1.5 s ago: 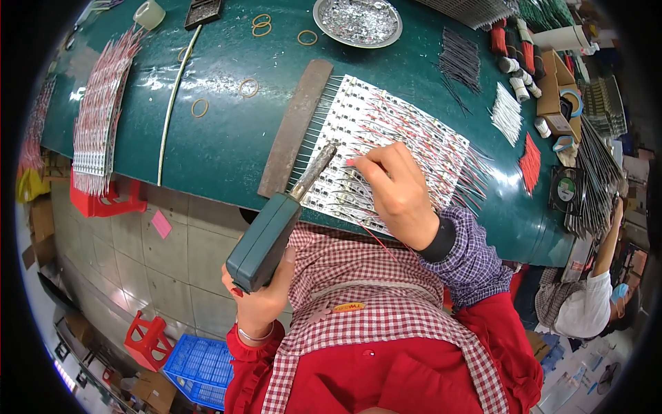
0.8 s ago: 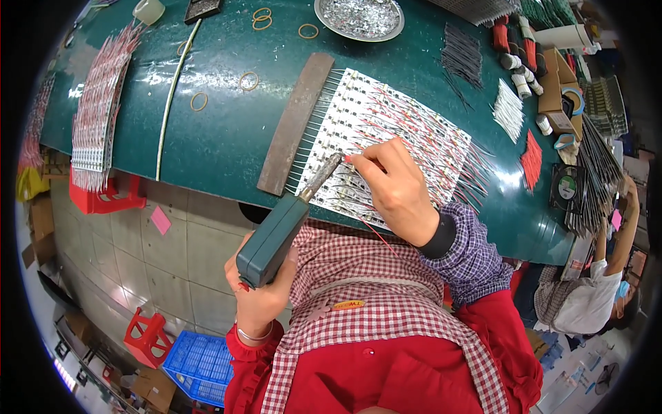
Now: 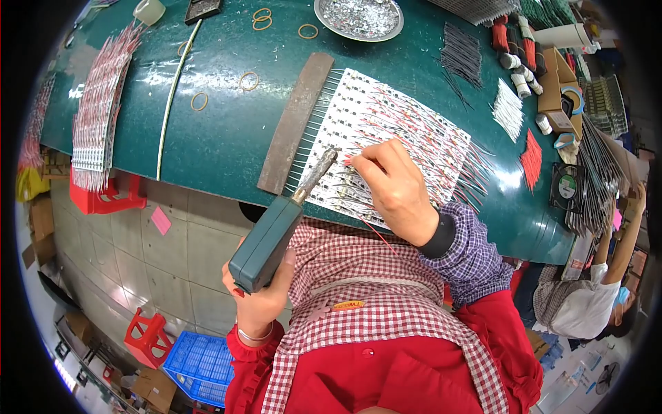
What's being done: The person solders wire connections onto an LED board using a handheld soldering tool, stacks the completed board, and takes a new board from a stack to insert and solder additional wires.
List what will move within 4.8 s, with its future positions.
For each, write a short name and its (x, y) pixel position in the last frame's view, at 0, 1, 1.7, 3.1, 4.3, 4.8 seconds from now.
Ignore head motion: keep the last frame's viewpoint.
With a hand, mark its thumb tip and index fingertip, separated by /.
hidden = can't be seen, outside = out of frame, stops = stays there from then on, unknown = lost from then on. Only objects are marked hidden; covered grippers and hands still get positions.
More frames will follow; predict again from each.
green soldering gun: (274, 230) (282, 226) (270, 235) (272, 240) (271, 247) (278, 246)
small bunch of red wires: (356, 161) (355, 160) (356, 159) (351, 170) (348, 178) (348, 177)
left hand: (289, 255)/(280, 244) (293, 252)/(285, 244) (287, 259)/(277, 244) (286, 263)/(278, 252) (286, 271)/(277, 260) (290, 271)/(281, 261)
right hand: (367, 176)/(356, 160) (368, 175)/(355, 159) (365, 175)/(356, 158) (362, 185)/(354, 171) (360, 193)/(347, 178) (361, 194)/(349, 179)

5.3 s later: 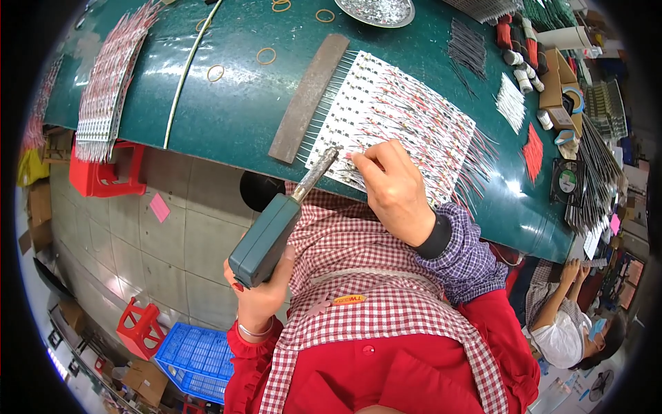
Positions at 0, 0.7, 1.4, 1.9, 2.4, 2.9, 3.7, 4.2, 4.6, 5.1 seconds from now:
green soldering gun: (273, 226) (284, 223) (273, 226) (281, 221) (193, 91) (237, 136) (263, 237) (271, 234) (263, 239) (260, 243)
small bunch of red wires: (356, 156) (357, 157) (357, 158) (356, 157) (358, 161) (365, 167) (358, 171) (358, 172) (358, 172) (378, 181)
left hand: (289, 251)/(279, 238) (295, 249)/(287, 238) (288, 250)/(277, 232) (291, 250)/(283, 238) (254, 103)/(223, 66) (267, 168)/(241, 130) (277, 262)/(265, 240) (289, 259)/(277, 243) (278, 261)/(267, 244) (274, 264)/(263, 244)
right hand: (366, 173)/(357, 157) (367, 174)/(359, 158) (367, 174)/(358, 159) (363, 170)/(355, 157) (362, 173)/(356, 158) (378, 184)/(368, 168) (367, 182)/(356, 171) (366, 186)/(356, 174) (365, 185)/(357, 172) (387, 190)/(377, 178)

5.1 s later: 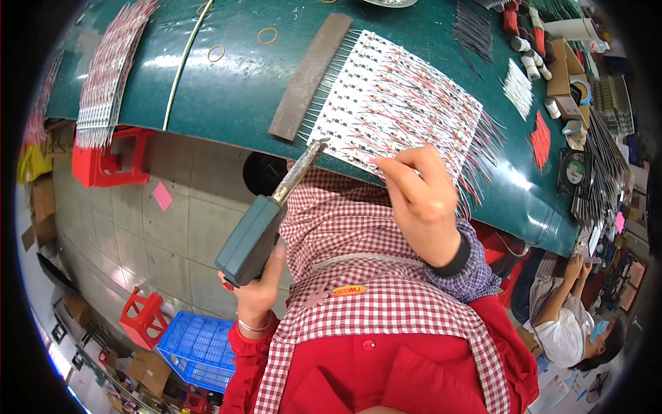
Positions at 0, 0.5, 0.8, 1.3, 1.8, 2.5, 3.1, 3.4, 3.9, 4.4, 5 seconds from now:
green soldering gun: (259, 227) (264, 231) (270, 232) (273, 231) (262, 227) (200, 175) (238, 69) (241, 65) (252, 61) (253, 54) (255, 46)
white LED board with red wires: (398, 115) (398, 115) (398, 115) (398, 115) (398, 115) (398, 115) (394, 130) (410, 141) (553, 124) (352, 50) (96, 76)
small bunch of red wires: (380, 161) (351, 158) (349, 157) (350, 157) (353, 157) (542, 129) hidden hidden hidden hidden hidden
left hand: (272, 248)/(262, 228) (279, 252)/(265, 234) (284, 253)/(273, 239) (287, 253)/(278, 241) (275, 248)/(262, 231) (221, 198)/(196, 169) (238, 91)/(247, 92) (242, 82)/(254, 85) (260, 71)/(268, 81) (259, 211)/(305, 89) (84, 99)/(88, 88)
right hand: (390, 171)/(379, 158) (356, 169)/(351, 159) (353, 169)/(351, 160) (359, 169)/(349, 158) (361, 171)/(351, 160) (528, 138)/(539, 123) (427, 106)/(443, 101) (453, 111)/(467, 132) (610, 101)/(606, 110) outside/(496, 24) unknown

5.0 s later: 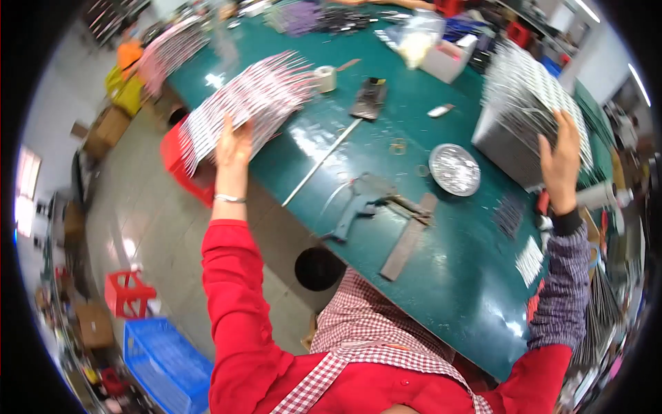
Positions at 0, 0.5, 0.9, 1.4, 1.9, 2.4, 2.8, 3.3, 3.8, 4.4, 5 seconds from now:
white LED board: hidden (551, 98) (560, 123) (490, 306) (451, 289) (444, 281) (444, 276) (438, 271) (439, 270) (434, 269) (431, 265)
flat brown metal bar: (409, 236) (409, 236) (409, 236) (414, 230) (408, 227) (406, 226) (405, 225) (406, 227) (405, 227) (404, 227) (401, 221)
left hand: (225, 118)/(231, 111) (297, 155)/(296, 147) (380, 256)/(374, 232) (396, 248)/(389, 223) (392, 241)/(384, 222) (388, 239)/(383, 221) (387, 237)/(381, 219) (385, 244)/(379, 218) (379, 248)/(380, 221) (381, 246)/(382, 221) (375, 240)/(380, 224)
right hand: (543, 134)/(554, 110) (543, 135)/(562, 110) (559, 142)/(558, 128) (470, 335)/(476, 312) (416, 321)/(427, 294) (403, 319)/(418, 285) (404, 317)/(418, 282) (393, 308)/(412, 273) (390, 308)/(409, 271) (426, 299)/(449, 268) (421, 294)/(444, 264)

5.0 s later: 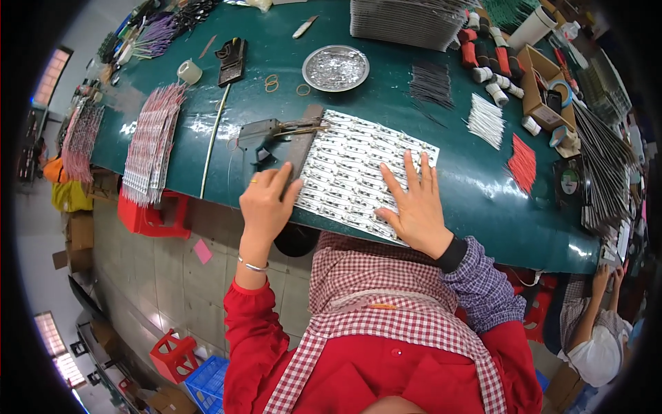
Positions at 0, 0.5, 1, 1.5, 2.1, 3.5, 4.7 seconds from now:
green soldering gun: (261, 135) (258, 137) (201, 173) (90, 251) (210, 171) (256, 164) (385, 190)
small bunch of black wires: hidden hidden (424, 94) (423, 93) (427, 87) (424, 109) (441, 159)
left hand: (294, 182)/(288, 164) (255, 170)/(233, 157) (223, 194)/(212, 168) (60, 227)/(51, 205) (232, 193)/(213, 168) (277, 191)/(252, 161) (384, 222)/(379, 205)
right hand: (376, 211)/(382, 167) (412, 160)/(421, 124) (428, 104)/(426, 100) (427, 104)/(425, 99) (432, 96)/(428, 91) (427, 137)/(429, 135) (446, 172)/(442, 157)

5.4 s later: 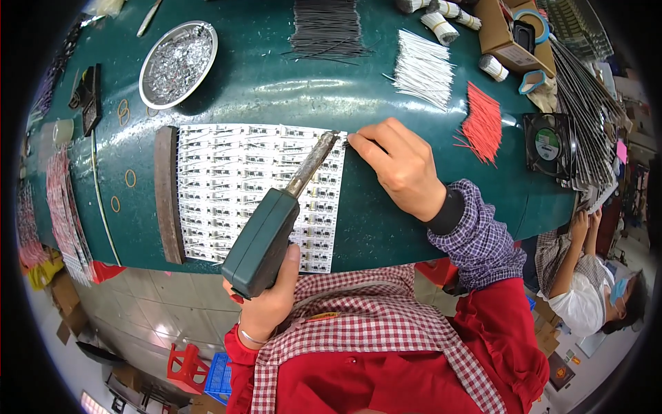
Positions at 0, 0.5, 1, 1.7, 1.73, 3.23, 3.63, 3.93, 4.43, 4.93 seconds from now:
green soldering gun: (270, 227) (273, 238) (280, 234) (270, 246) (270, 246) (280, 249) (273, 253) (264, 255) (271, 259) (278, 257)
small bunch of black wires: (358, 139) (357, 150) (356, 153) (356, 156) (356, 158) (354, 162) (355, 162) (407, 176) (350, 179) (354, 179)
left hand: (288, 250)/(273, 230) (293, 260)/(281, 248) (299, 259)/(288, 248) (287, 267)/(273, 248) (288, 267)/(273, 249) (295, 272)/(284, 258) (292, 275)/(279, 261) (287, 274)/(272, 261) (290, 279)/(278, 266) (292, 278)/(281, 264)
right hand: (367, 155)/(358, 139) (368, 169)/(358, 150) (366, 170)/(357, 152) (367, 174)/(358, 156) (367, 177)/(358, 158) (364, 179)/(356, 163) (367, 178)/(358, 162) (416, 185)/(409, 171) (363, 192)/(354, 178) (368, 192)/(360, 176)

